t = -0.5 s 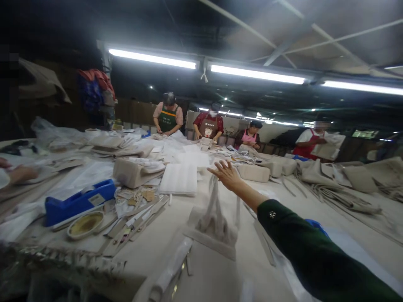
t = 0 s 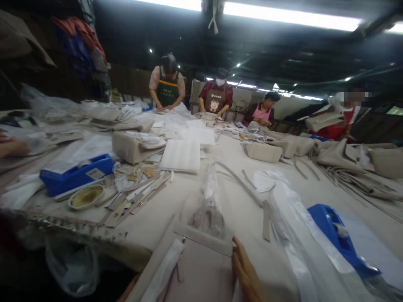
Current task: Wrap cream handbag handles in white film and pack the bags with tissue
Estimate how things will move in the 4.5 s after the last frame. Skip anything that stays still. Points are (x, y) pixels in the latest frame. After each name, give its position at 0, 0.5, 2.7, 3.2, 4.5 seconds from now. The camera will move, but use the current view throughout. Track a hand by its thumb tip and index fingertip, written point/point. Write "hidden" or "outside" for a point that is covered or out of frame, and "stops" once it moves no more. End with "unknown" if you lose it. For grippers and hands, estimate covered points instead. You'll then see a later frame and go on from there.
cream handbag with straps: (195, 268) outside outside outside outside
right hand: (236, 247)/(236, 234) (235, 278)/(240, 254) outside outside outside

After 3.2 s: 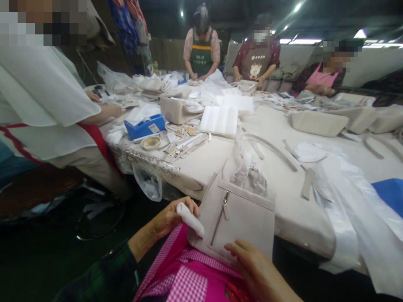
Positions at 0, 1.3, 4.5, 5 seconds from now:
left hand: (186, 214)/(191, 214) (179, 216)/(172, 225) unknown
right hand: (235, 260)/(223, 254) (284, 234)/(273, 231) unknown

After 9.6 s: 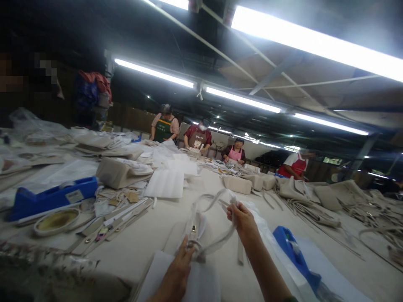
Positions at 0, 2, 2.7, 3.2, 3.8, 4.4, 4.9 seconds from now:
cream handbag with straps: (186, 247) (193, 253) outside outside (189, 253) (183, 255) (192, 253)
white film sleeve: hidden (225, 221) (205, 233) (203, 230) (261, 178) (300, 150) (258, 170)
left hand: (184, 268)/(196, 248) (213, 191)/(213, 193) (207, 251)/(211, 257) (206, 237)/(208, 238) (212, 221)/(202, 198) (213, 240)/(209, 240) (207, 226)/(207, 227)
right hand: (231, 202)/(232, 204) (221, 181)/(216, 178) (217, 226)/(214, 215) (193, 286)/(195, 271) (283, 209)/(277, 217) unknown

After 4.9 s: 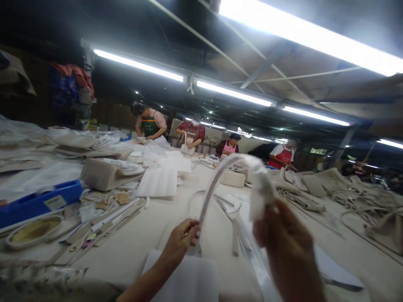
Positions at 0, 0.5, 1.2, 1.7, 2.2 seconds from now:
cream handbag with straps: (186, 252) (182, 282) outside outside outside
white film sleeve: (249, 164) (193, 230) (194, 227) (197, 233) (199, 225)
left hand: (200, 224)/(200, 224) (202, 238)/(202, 243) (203, 237)/(203, 232) (197, 229)/(203, 230) (205, 241)/(207, 236)
right hand: (266, 205)/(257, 207) (199, 260)/(192, 263) (200, 243)/(195, 235) (204, 241)/(197, 232) (212, 239)/(207, 246)

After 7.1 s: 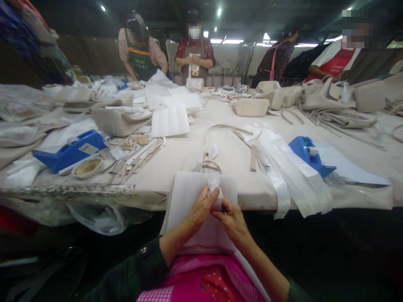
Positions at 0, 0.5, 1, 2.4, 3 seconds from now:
cream handbag with straps: (198, 226) (198, 230) (194, 235) (188, 238) (193, 237)
white film sleeve: (215, 190) (220, 194) (217, 194) (213, 200) (213, 197)
left hand: (218, 188)/(221, 185) (216, 185)/(220, 186) (224, 207)/(221, 206) (222, 218)/(222, 207) (218, 211)/(218, 204)
right hand: (211, 209)/(207, 198) (221, 211)/(215, 204) (219, 210)/(212, 207) (233, 247)/(236, 248) (230, 242)/(230, 240)

